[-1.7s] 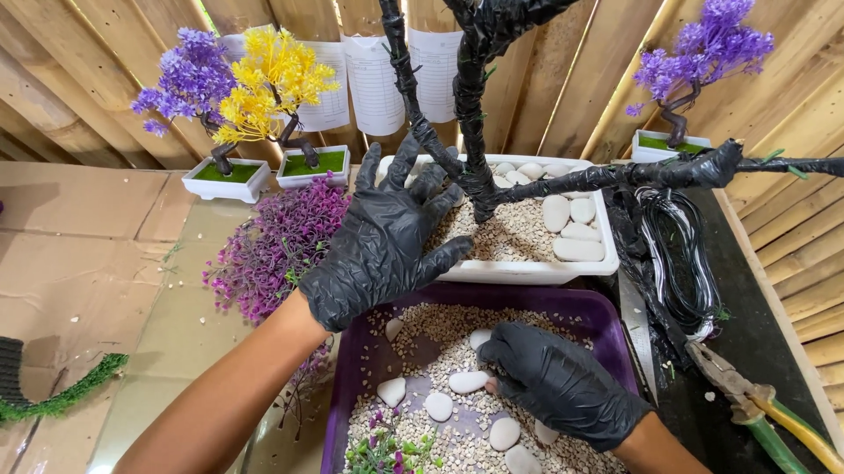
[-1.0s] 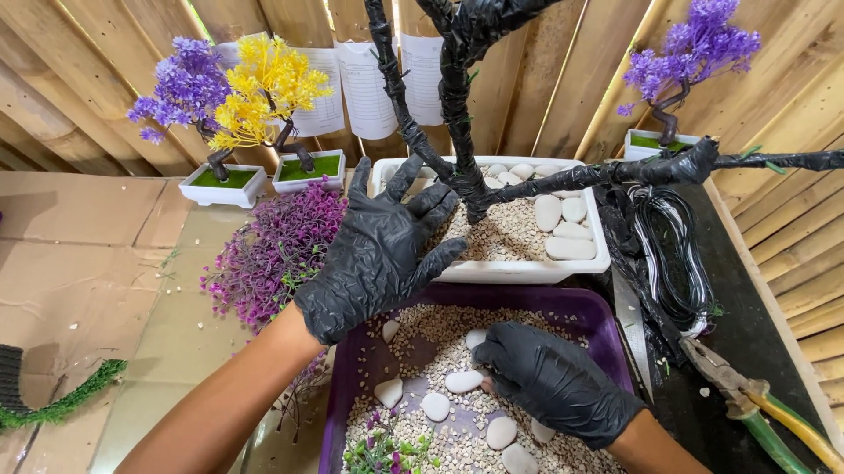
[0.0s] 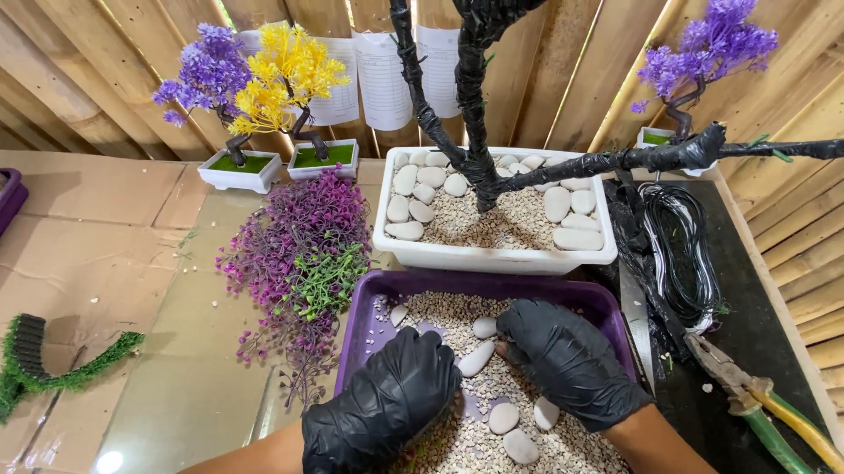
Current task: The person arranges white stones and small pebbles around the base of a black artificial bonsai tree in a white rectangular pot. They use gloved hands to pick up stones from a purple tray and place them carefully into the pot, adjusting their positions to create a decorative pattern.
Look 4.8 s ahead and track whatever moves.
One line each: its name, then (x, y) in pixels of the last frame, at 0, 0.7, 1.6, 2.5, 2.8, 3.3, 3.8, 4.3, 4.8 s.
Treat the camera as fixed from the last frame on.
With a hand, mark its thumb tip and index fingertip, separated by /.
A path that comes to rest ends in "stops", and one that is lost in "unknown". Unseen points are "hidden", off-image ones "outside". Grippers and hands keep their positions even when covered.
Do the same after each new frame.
round white stone: hidden hidden (418, 203) (430, 201) (438, 259) (450, 346) (520, 390) stops
small white stone: (485, 327) (485, 327) (485, 327) (485, 327) (485, 327) (485, 336) (492, 331) (452, 186) (452, 203)
left hand: (446, 372)/(435, 372) (425, 341)/(428, 327) (426, 189)/(436, 185) (448, 196)/(448, 185) (451, 177)/(452, 181) (445, 326)/(449, 317) (485, 323)/(477, 318) (443, 190)/(446, 178) (464, 194)/(456, 192)
right hand: (498, 343)/(505, 332) (501, 339)/(509, 338) (500, 342)/(498, 324) (495, 348)/(499, 328) (495, 346)/(500, 331) (488, 335)/(479, 330) (500, 325)/(501, 323) (496, 329)/(493, 310) (495, 334)/(492, 321)

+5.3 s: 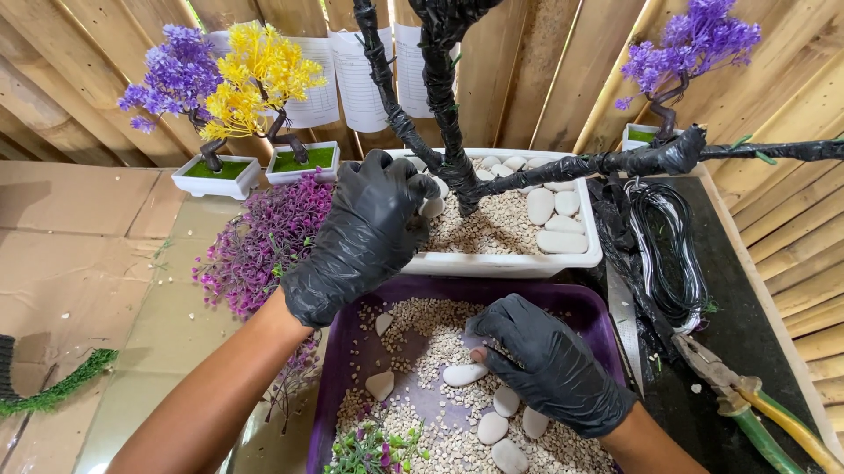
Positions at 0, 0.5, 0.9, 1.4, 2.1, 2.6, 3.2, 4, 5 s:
left hand: (432, 196)/(423, 192) (426, 209)/(424, 193) (415, 210)/(426, 200) (424, 199)/(416, 210) (430, 200)/(424, 194) (415, 198)/(424, 203) (441, 260)/(445, 204) (440, 269)/(421, 182) (444, 269)/(443, 203)
right hand: (476, 345)/(472, 330) (474, 347)/(471, 334) (473, 350)/(471, 334) (474, 352)/(470, 335) (474, 352)/(468, 337) (473, 355)/(465, 337) (472, 358)/(464, 336) (471, 355)/(467, 339) (506, 370)/(502, 369)

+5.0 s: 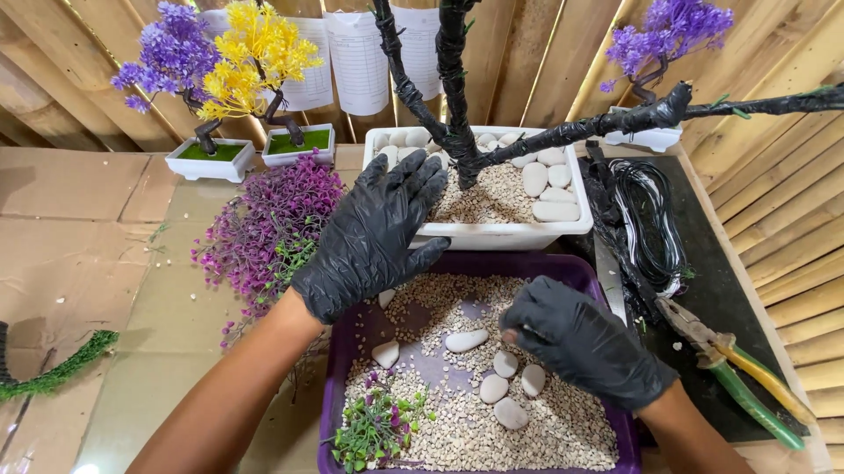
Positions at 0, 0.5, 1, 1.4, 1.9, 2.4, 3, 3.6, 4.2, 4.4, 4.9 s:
oval white stone: (493, 388) (493, 388) (493, 388) (476, 378) (433, 211) (435, 202) (433, 204) (426, 206) (422, 211) hidden hidden
left hand: (447, 239)/(446, 175) (442, 238)/(446, 172) (430, 247)/(431, 190) (407, 255)/(403, 193) (405, 261)/(392, 192) (400, 266)/(388, 195) (398, 268)/(390, 197) (399, 269)/(392, 198) (403, 265)/(398, 199) (404, 257)/(398, 195) (403, 254)/(396, 194)
right hand: (507, 332)/(503, 332) (506, 367)/(502, 365) (486, 378)/(504, 375) (484, 358)/(495, 372) (433, 208)/(452, 190) (440, 205)/(454, 177) (435, 215)/(437, 181) (441, 231)/(431, 197) (443, 226)/(424, 204) stops

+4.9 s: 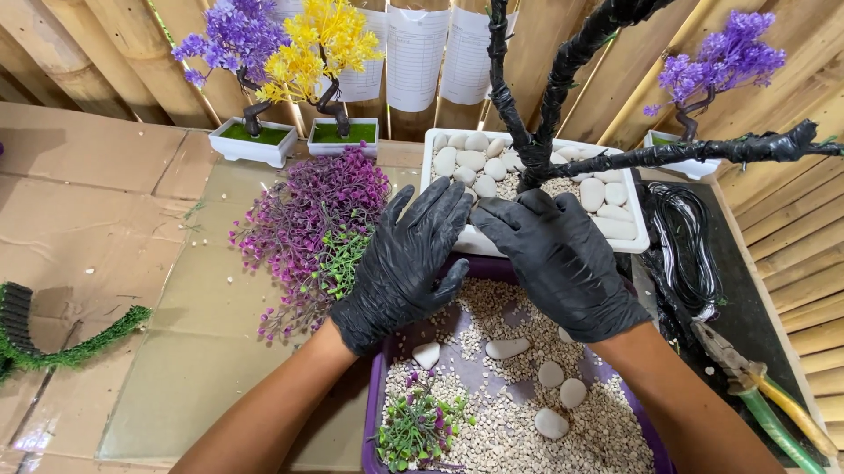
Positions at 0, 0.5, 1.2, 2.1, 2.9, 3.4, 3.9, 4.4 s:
round white stone: (550, 374) (550, 374) (550, 374) (550, 374) (551, 378) (548, 297) (510, 221) (507, 219)
left hand: (464, 257)/(470, 196) (468, 263)/(474, 199) (467, 261)/(472, 198) (463, 260)/(478, 203) (470, 262)/(471, 198) (482, 277)/(495, 213) stops
right hand: (498, 237)/(475, 212) (509, 241)/(475, 207) (493, 238)/(482, 202) (497, 240)/(475, 213) (561, 378)/(556, 382) (552, 307)/(553, 299) (521, 208)/(524, 234) (511, 219)/(502, 220)

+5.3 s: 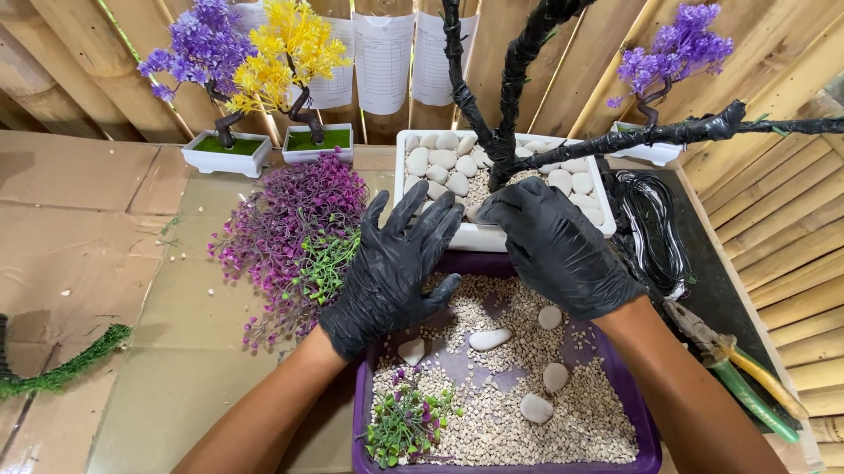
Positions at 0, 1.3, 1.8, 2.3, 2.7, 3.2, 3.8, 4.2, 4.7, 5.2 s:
egg-shaped white stone: (555, 377) (561, 228) (517, 211) (483, 197) (482, 198) (477, 195) (473, 196) (475, 197) hidden hidden
left hand: (452, 276)/(462, 210) (474, 248)/(489, 211) (475, 250)/(464, 199) (469, 244)/(463, 200) (469, 244)/(464, 201) (464, 241)/(468, 191) (468, 239)/(464, 194) (468, 242)/(470, 190) (491, 243)/(496, 194) (493, 237)/(500, 191)
right hand: (501, 231)/(488, 207) (550, 244)/(551, 231) (489, 197)/(492, 189) (506, 212)/(509, 202) (493, 205)/(501, 183) (494, 216)/(493, 188) (480, 211)/(484, 188) (498, 216)/(496, 189) (587, 275)/(565, 241) (559, 311)/(566, 340)

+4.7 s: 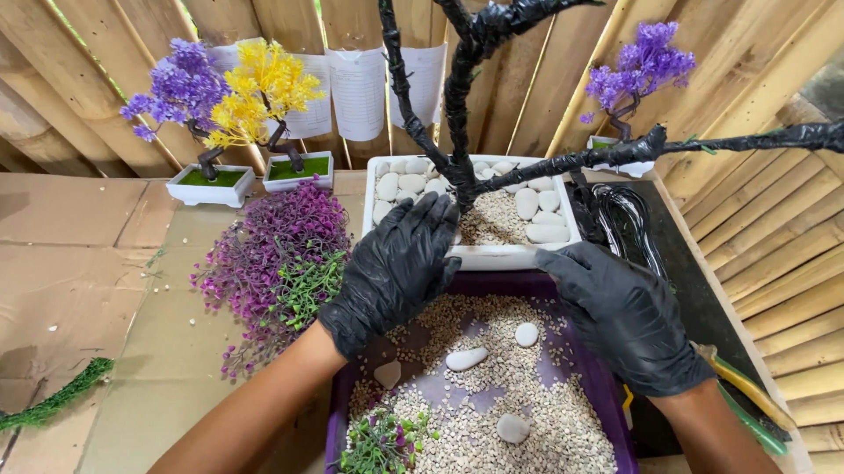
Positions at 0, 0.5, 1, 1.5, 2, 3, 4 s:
small round white stone: (526, 334) (525, 337) (517, 288) (491, 256) (468, 227) hidden (468, 228)
right hand: (551, 291)/(530, 258) (530, 327)/(538, 356) (526, 295)/(512, 277) (474, 233)/(475, 221) (502, 260)/(466, 228) (487, 257)/(461, 235) (481, 311)/(477, 290)

